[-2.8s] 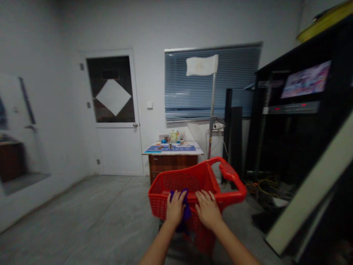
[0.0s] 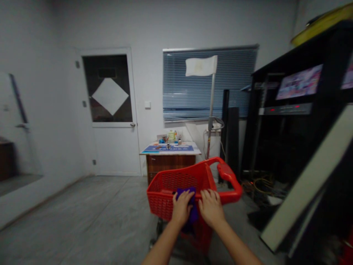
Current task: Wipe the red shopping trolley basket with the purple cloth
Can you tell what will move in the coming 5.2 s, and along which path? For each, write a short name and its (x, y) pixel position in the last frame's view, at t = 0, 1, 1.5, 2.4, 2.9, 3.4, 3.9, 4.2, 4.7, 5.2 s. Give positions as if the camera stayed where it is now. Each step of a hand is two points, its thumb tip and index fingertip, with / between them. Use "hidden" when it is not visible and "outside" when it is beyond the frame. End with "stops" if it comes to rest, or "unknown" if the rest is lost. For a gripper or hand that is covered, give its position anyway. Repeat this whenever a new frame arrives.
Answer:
purple cloth: (188, 205) (185, 203) (191, 204) (188, 204) (187, 204) (186, 203) (192, 204) (196, 204) (197, 206) (196, 210)
left hand: (186, 206)/(193, 192) (183, 203)/(190, 191) (187, 204)/(194, 191) (187, 207)/(194, 191) (186, 208)/(192, 191) (183, 210)/(191, 192) (190, 207)/(197, 190) (192, 209)/(199, 190) (194, 209)/(200, 188) (195, 209)/(201, 190)
right hand: (200, 199)/(200, 191) (195, 199)/(195, 191) (201, 199)/(199, 190) (199, 200)/(198, 191) (198, 200)/(198, 191) (204, 200)/(204, 188) (208, 201)/(207, 190) (208, 201)/(207, 190) (209, 201)/(208, 189) (211, 203)/(209, 190)

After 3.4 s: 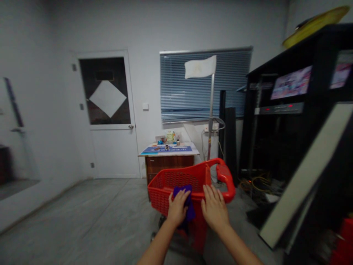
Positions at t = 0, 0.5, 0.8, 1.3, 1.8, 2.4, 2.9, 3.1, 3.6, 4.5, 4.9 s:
purple cloth: (185, 202) (191, 204) (194, 203) (196, 205) (195, 209) (201, 205) (202, 204) (197, 203) (198, 206) stops
left hand: (183, 209)/(189, 191) (189, 206)/(196, 189) (191, 208)/(198, 189) (193, 208)/(199, 188) (194, 208)/(199, 189) (196, 210)/(204, 190) (200, 210)/(207, 190) (195, 210)/(202, 190) (195, 208)/(202, 190) (194, 206)/(201, 190) (194, 204)/(201, 189)
right hand: (202, 199)/(202, 187) (206, 200)/(205, 189) (207, 200)/(206, 189) (207, 200)/(206, 189) (209, 201)/(208, 189) (211, 201)/(209, 189) (212, 201)/(210, 189) (213, 202)/(210, 188) (210, 200)/(210, 188) (209, 200)/(210, 187) (206, 199)/(208, 187)

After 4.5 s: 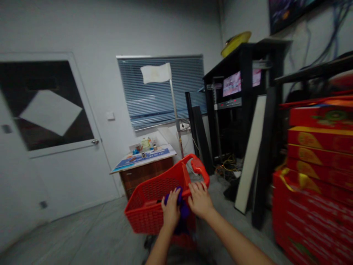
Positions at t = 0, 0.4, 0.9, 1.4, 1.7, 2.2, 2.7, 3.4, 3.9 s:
purple cloth: (179, 207) (179, 207) (173, 207) (178, 206) (180, 206) (180, 204) (181, 203) (185, 201) (183, 203)
left hand: (177, 207)/(181, 190) (177, 206)/(181, 188) (170, 209)/(175, 189) (175, 207)/(181, 187) (176, 207)/(182, 187) (177, 207)/(183, 187) (178, 205)/(183, 185) (182, 205)/(187, 185) (181, 203)/(185, 185)

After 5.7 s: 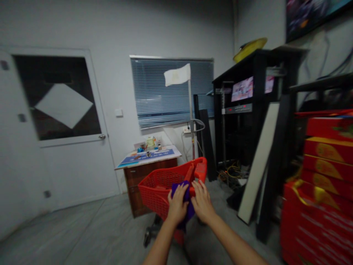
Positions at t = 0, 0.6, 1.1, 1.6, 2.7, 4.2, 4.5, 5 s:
purple cloth: (185, 202) (181, 202) (183, 202) (182, 203) (180, 203) (185, 209) (181, 208) (177, 207)
left hand: (181, 204)/(187, 185) (180, 202)/(184, 185) (181, 201)/(186, 185) (184, 198)/(185, 185) (183, 195)/(184, 184) (184, 195)/(186, 187) (180, 194)/(183, 187) (175, 192)/(179, 186)
right hand: (194, 196)/(192, 183) (192, 198)/(191, 184) (190, 198)/(192, 184) (190, 197)/(192, 184) (189, 198)/(191, 184) (199, 190)/(197, 180) (197, 189)/(196, 179) (186, 190)/(187, 180)

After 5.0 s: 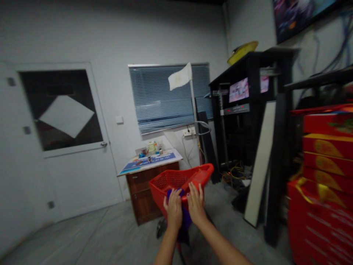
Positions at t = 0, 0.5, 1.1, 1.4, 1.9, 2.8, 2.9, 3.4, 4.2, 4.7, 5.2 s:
purple cloth: (180, 211) (178, 212) (178, 211) (178, 209) (177, 209) (175, 213) (175, 213) (170, 212) (166, 210) stops
red shopping trolley: (179, 192) (182, 192) (183, 192) (183, 192) (183, 192) (184, 193) (184, 193) (185, 193) (189, 194) stops
right hand: (188, 194)/(189, 183) (196, 191)/(193, 180) (195, 192)/(193, 181) (195, 193)/(192, 182) (194, 193)/(193, 181) (191, 194)/(190, 182) (190, 195)/(189, 183) (192, 189)/(189, 180) (188, 191)/(185, 183) stops

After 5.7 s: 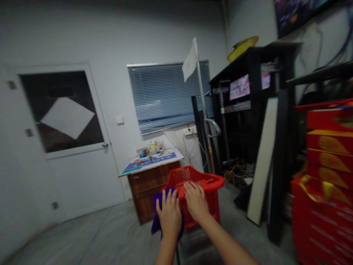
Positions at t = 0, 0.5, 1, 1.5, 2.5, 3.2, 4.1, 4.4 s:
purple cloth: (168, 210) (169, 210) (172, 212) (170, 213) (164, 215) (174, 212) (176, 209) (174, 211)
left hand: (176, 200)/(177, 190) (178, 200)/(180, 190) (178, 197)/(179, 188) (179, 198)/(180, 189) (170, 197)/(171, 188) (177, 196)/(178, 186) (184, 198)/(185, 187) (183, 196)/(184, 186)
right hand: (186, 193)/(183, 184) (187, 193)/(184, 185) (188, 194)/(184, 185) (194, 192)/(190, 182) (191, 194)/(187, 185) (190, 194)/(187, 185) (197, 197)/(192, 185) (198, 195)/(195, 185)

